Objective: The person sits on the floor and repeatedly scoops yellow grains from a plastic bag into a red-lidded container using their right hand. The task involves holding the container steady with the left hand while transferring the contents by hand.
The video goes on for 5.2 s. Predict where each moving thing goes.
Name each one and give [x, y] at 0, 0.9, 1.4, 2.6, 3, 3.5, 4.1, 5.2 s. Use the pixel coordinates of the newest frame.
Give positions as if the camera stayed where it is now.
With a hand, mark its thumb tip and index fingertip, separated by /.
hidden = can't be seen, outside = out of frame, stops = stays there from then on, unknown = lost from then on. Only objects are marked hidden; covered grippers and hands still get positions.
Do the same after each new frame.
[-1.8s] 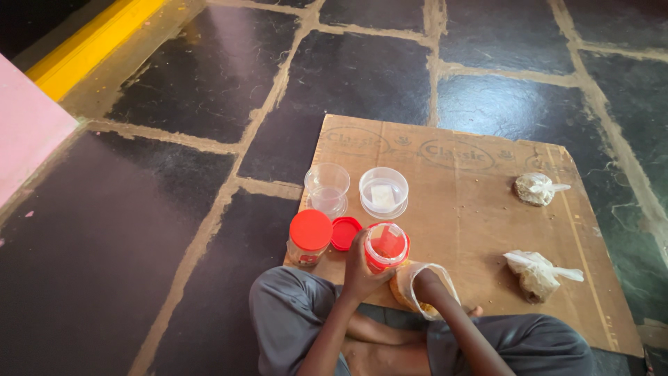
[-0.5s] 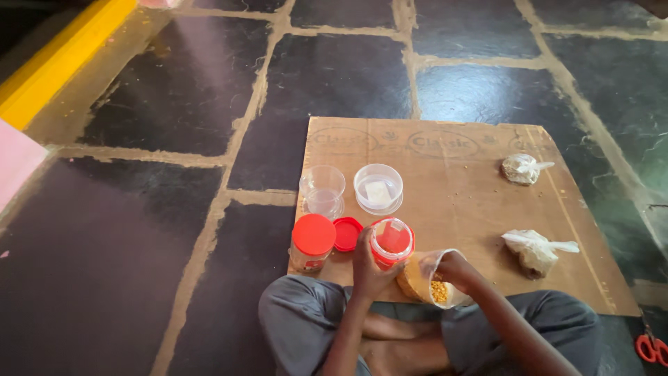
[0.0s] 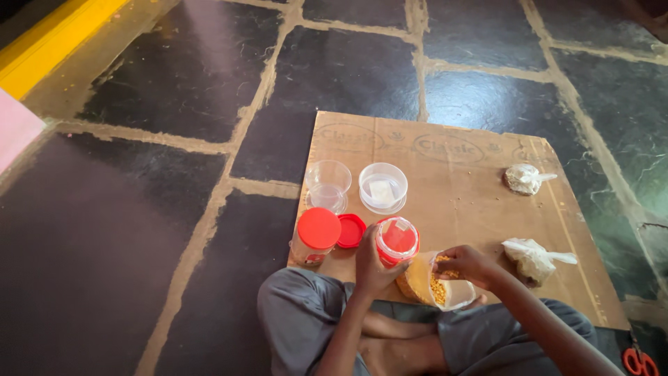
right hand: [437, 267]/[434, 269] [417, 234]/[409, 236] [386, 238]/[387, 235] [382, 236]/[384, 234] [382, 234]/[384, 234] [382, 234]/[385, 234] [385, 239]/[382, 237] [451, 269]/[444, 267]

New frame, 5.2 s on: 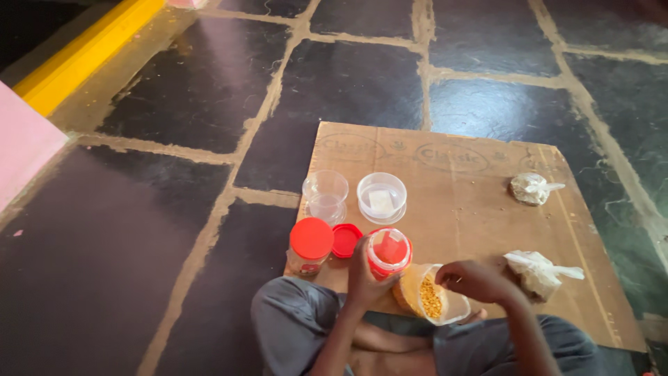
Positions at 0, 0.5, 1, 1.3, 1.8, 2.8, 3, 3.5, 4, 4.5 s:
right hand: [447, 286]/[440, 283] [423, 299]/[414, 285] [407, 291]/[407, 277] [408, 294]/[409, 278] [411, 293]/[413, 291] [409, 295]/[408, 287] [408, 292]/[407, 287] [407, 290]/[406, 285] [409, 286]/[409, 280] [420, 289]/[419, 289]

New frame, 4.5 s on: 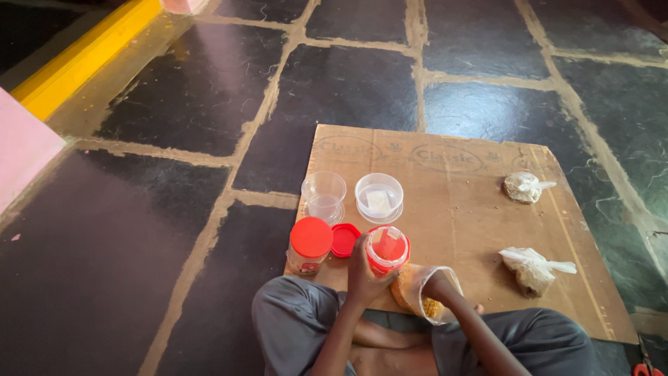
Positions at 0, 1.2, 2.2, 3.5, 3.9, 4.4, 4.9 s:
right hand: [418, 286]/[418, 285] [435, 287]/[430, 288] [383, 245]/[382, 243] [379, 247]/[381, 246] stops

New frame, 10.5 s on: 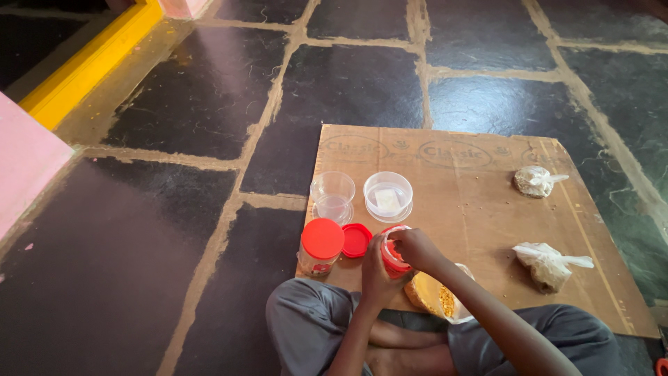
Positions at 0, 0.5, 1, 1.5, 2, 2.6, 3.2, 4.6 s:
right hand: [400, 246]/[387, 238] [394, 247]/[389, 245] [392, 248]/[387, 245] [391, 248]/[387, 242] [401, 248]/[387, 241] [402, 252]/[384, 242] [392, 249]/[390, 242] [411, 246]/[400, 241]

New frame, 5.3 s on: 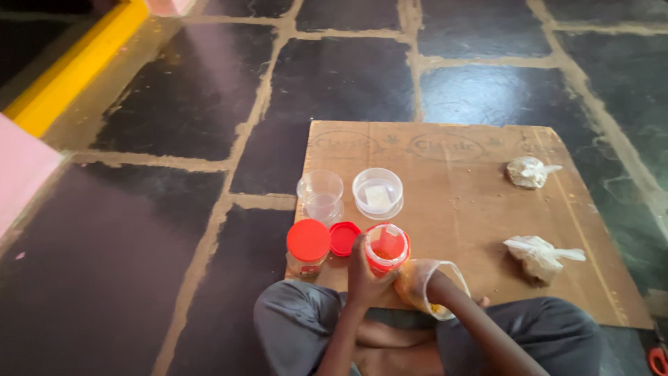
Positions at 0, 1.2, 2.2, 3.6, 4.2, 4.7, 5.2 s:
left hand: [398, 268]/[365, 234] [397, 270]/[364, 235] [398, 268]/[364, 234] [397, 269]/[364, 234] [397, 270]/[353, 238] [447, 328]/[417, 291] [442, 318]/[432, 304]
right hand: [404, 288]/[405, 283] [408, 284]/[405, 280] [414, 294]/[411, 285] [410, 285]/[415, 276] [412, 283]/[412, 279] [407, 289]/[407, 285] [414, 277]/[416, 278]

